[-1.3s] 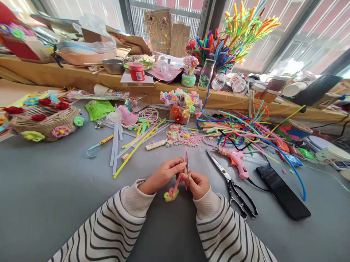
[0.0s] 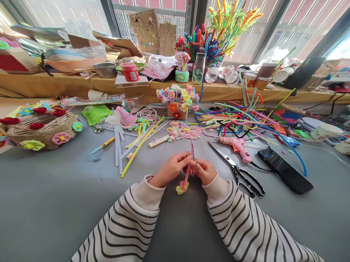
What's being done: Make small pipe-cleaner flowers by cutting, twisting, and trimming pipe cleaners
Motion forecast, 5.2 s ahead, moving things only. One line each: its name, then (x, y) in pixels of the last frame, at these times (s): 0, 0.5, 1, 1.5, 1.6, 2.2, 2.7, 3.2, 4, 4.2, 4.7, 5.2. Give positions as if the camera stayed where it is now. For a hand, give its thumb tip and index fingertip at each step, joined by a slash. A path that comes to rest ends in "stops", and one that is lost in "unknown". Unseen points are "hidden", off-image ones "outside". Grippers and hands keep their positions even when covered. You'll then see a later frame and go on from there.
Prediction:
pink and yellow pipe-cleaner flower: (184, 183) (185, 181) (185, 180) (184, 182) (182, 182) (170, 182) (185, 185) (181, 186) (177, 187) (176, 187) (180, 187) (177, 187)
left hand: (194, 157)/(192, 165) (194, 158)/(191, 165) (194, 158)/(189, 164) (195, 158)/(189, 165) (194, 158)/(191, 165) (186, 152)/(183, 164) (190, 152)/(187, 159) (189, 154)/(186, 162) stops

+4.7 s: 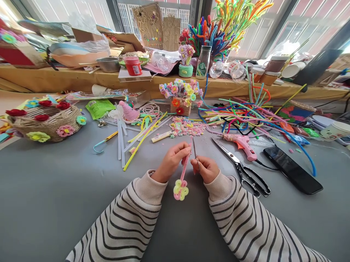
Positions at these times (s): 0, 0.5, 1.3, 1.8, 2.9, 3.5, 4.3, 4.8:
pink and yellow pipe-cleaner flower: (182, 183) (179, 183) (177, 183) (181, 186) (182, 178) (182, 179) (174, 180) (172, 179)

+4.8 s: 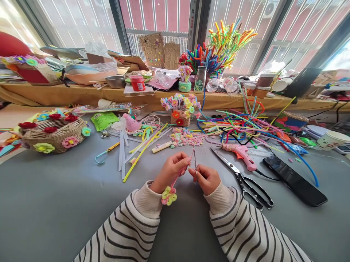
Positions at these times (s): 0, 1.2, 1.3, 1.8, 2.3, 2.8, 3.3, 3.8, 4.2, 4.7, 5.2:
pink and yellow pipe-cleaner flower: (172, 189) (181, 185) (181, 185) (183, 185) (184, 185) (185, 185) (183, 186) (182, 186) (181, 187) (181, 188) (181, 183)
small metal scissors: (195, 165) (199, 162) (198, 162) (199, 161) (200, 161) (200, 162) (202, 162) (200, 163) (200, 161) (203, 160) (192, 167)
left hand: (191, 158)/(187, 165) (195, 161)/(195, 169) (196, 161)/(195, 169) (195, 161)/(195, 167) (196, 162)/(196, 168) (196, 161)/(195, 167) (197, 163)/(198, 170) (196, 163)/(195, 169) (197, 163)/(194, 171) (197, 163)/(195, 172) (189, 155)/(189, 164)
right hand: (190, 170)/(198, 182) (198, 167)/(193, 180) (197, 167)/(195, 180) (197, 167)/(195, 179) (197, 165)/(198, 179) (198, 166)/(195, 179) (201, 166)/(196, 179) (195, 166)/(198, 179) (200, 164)/(197, 180) (200, 162)/(200, 177) (190, 175)/(191, 187)

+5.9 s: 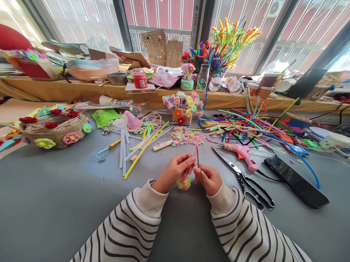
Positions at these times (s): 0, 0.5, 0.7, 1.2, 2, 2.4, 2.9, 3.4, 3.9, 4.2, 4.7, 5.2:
right hand: (194, 169)/(198, 182) (196, 168)/(197, 181) (194, 168)/(199, 181) (196, 166)/(197, 181) (198, 164)/(197, 179) (196, 166)/(196, 181) (195, 166)/(198, 180) (203, 165)/(197, 179) (199, 167)/(192, 181) (198, 168)/(192, 181) (191, 169)/(197, 183) (193, 169)/(190, 181)

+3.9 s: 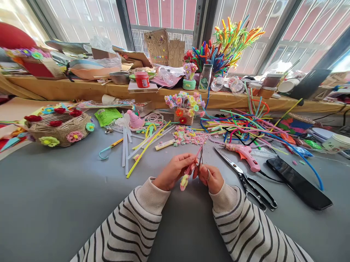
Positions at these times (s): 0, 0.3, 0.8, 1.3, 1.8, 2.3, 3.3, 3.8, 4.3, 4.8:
pink and yellow pipe-cleaner flower: (186, 178) (184, 178) (186, 178) (185, 182) (186, 182) (177, 184) (186, 187) stops
left hand: (196, 157)/(197, 165) (194, 157)/(194, 167) (196, 155)/(195, 163) (197, 159)/(197, 169) (197, 159)/(196, 169) (194, 159)/(190, 169) stops
right hand: (202, 167)/(194, 180) (201, 168)/(194, 181) (193, 168)/(199, 182) (196, 169)/(192, 181) (193, 169)/(197, 180) (199, 170)/(199, 184) (197, 172)/(199, 186) (197, 171)/(198, 185) (197, 168)/(200, 183) (194, 170)/(200, 183)

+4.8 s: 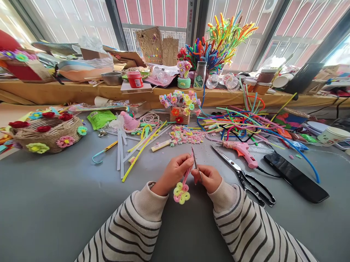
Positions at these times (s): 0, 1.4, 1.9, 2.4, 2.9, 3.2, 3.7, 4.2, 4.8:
pink and yellow pipe-cleaner flower: (183, 188) (186, 183) (182, 178) (187, 171) stops
left hand: (193, 160)/(188, 169) (195, 160)/(192, 165) (195, 161)/(188, 165) (192, 156)/(192, 160) (194, 157)/(192, 162) (194, 158)/(193, 163) (195, 157)/(194, 163) (193, 156)/(192, 162) (193, 156)/(191, 162)

